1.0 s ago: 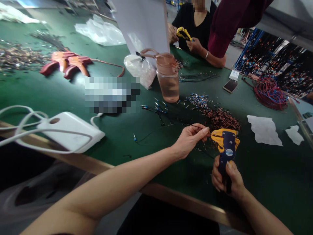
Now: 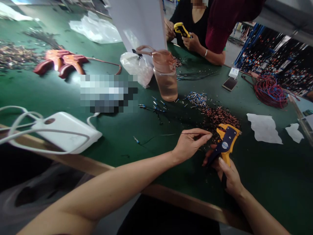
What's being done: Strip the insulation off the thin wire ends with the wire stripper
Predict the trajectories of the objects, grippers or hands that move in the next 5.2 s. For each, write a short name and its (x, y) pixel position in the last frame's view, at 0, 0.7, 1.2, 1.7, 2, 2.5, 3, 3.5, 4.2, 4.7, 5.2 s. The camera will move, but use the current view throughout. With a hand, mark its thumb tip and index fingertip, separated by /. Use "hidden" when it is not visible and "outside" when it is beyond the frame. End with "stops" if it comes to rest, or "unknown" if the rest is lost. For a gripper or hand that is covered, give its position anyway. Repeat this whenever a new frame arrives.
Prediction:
thin black wire with blue ferrule: (173, 134) (175, 132) (175, 132) (175, 129) (176, 131) (178, 133) (170, 121) (169, 121) (170, 123) (173, 128) (177, 136)
left hand: (211, 137)/(212, 136) (215, 139)/(213, 140) (214, 139)/(213, 140) (213, 138)/(213, 139) (215, 141)/(215, 142) (216, 143)/(216, 145) (210, 126)/(206, 128) (210, 126)/(206, 130) (210, 127)/(206, 131) (210, 132)/(208, 133) (215, 141)/(214, 142)
right hand: (218, 158)/(213, 150) (216, 159)/(210, 151) (215, 161)/(209, 153) (213, 163)/(209, 155) (213, 161)/(209, 159) (219, 158)/(217, 162) (223, 162)/(212, 154) (223, 170)/(209, 160) (224, 163)/(215, 162) (220, 158)/(212, 151) (215, 159)/(209, 158)

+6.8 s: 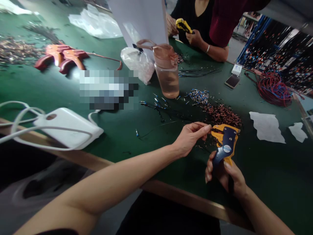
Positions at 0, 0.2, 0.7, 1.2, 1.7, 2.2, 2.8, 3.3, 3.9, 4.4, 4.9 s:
thin black wire with blue ferrule: (172, 122) (172, 122) (172, 121) (174, 124) (179, 129) (182, 134) (172, 120) (172, 120) (173, 119) (176, 124) (182, 135)
left hand: (214, 127)/(209, 131) (214, 127)/(210, 132) (212, 125)/(207, 128) (212, 126)/(208, 129) (216, 136)/(213, 136) (218, 143)/(218, 143) (211, 123)/(207, 126) (212, 124)/(207, 127) (212, 125)/(207, 127) (213, 128)/(210, 128) (220, 141)/(218, 142)
right hand: (225, 165)/(211, 159) (224, 164)/(213, 163) (224, 162)/(218, 166) (224, 157)/(215, 149) (219, 158)/(212, 151) (221, 155)/(217, 159) (227, 161)/(213, 152) (225, 166)/(212, 159) (225, 164)/(215, 162) (223, 158)/(214, 149) (219, 157)/(212, 152)

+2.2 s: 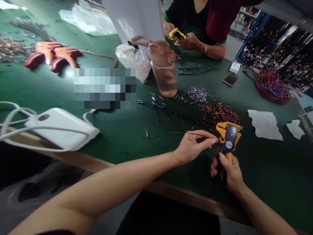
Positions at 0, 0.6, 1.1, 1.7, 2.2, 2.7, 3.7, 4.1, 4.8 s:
thin black wire with blue ferrule: (180, 133) (169, 119) (170, 119) (170, 117) (174, 122) (180, 134) (175, 126) (170, 120) (171, 120)
left hand: (217, 141)/(217, 141) (209, 121)/(205, 124) (210, 122)/(205, 125) (210, 123)/(206, 125) (212, 126)/(208, 127) (218, 139)/(217, 140) (213, 129)/(210, 130) (209, 122)/(206, 123) (211, 125)/(207, 126)
right hand: (219, 153)/(216, 157) (225, 159)/(212, 150) (223, 164)/(210, 157) (223, 162)/(214, 160) (222, 155)/(213, 147) (218, 155)/(211, 150) (225, 153)/(216, 152) (223, 157)/(211, 150) (221, 163)/(212, 161)

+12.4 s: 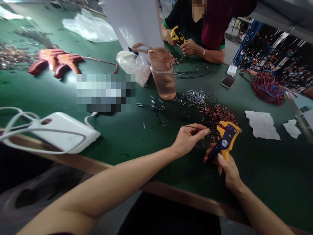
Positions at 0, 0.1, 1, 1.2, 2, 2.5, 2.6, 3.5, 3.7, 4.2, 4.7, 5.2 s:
thin black wire with blue ferrule: (175, 125) (176, 126) (178, 131) (177, 127) (176, 119) (175, 121) (175, 121) (175, 128) (176, 129) (176, 129) (173, 120) (175, 122)
left hand: (211, 131)/(208, 132) (212, 133)/(209, 134) (214, 139)/(213, 140) (212, 133)/(209, 134) (209, 127)/(205, 124) (211, 129)/(206, 126) (210, 128)/(206, 125) (212, 135)/(210, 133) (213, 138)/(211, 136) (213, 138)/(211, 136) (207, 125)/(203, 123) (209, 128)/(205, 126)
right hand: (217, 154)/(211, 148) (217, 154)/(211, 149) (218, 152)/(215, 157) (221, 151)/(215, 151) (222, 161)/(207, 157) (219, 160)/(214, 163) (220, 160)/(212, 160) (212, 156)/(208, 154) (213, 155)/(208, 157) (217, 152)/(215, 157) (221, 158)/(209, 152) (220, 162)/(207, 158)

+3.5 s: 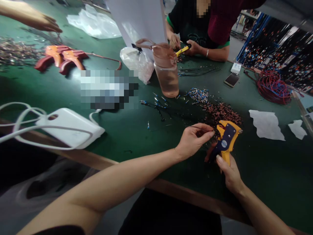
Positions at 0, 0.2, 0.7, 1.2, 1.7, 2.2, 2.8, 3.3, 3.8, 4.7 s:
yellow and navy wire stripper: (225, 144) (226, 144) (230, 145) (226, 143) (224, 146) (227, 148) (228, 143) (229, 140) (223, 138) (231, 142)
thin black wire with blue ferrule: (179, 126) (179, 127) (180, 127) (177, 118) (179, 120) (177, 119) (173, 117) (171, 124) (170, 125) (172, 118)
left hand: (215, 134)/(213, 132) (217, 137)/(214, 135) (217, 137)/(215, 135) (211, 124)/(206, 122) (213, 127)/(208, 125) (214, 127)/(209, 126) (210, 123)/(206, 122) (212, 128)/(210, 128) (214, 130)/(213, 130) (213, 124)/(210, 122)
right hand: (216, 156)/(211, 153) (216, 155)/(211, 156) (221, 151)/(217, 156) (225, 158)/(212, 151) (224, 161)/(210, 157) (221, 159)/(215, 162) (222, 155)/(214, 149) (219, 153)/(215, 145) (210, 148)/(208, 146) (225, 153)/(216, 147)

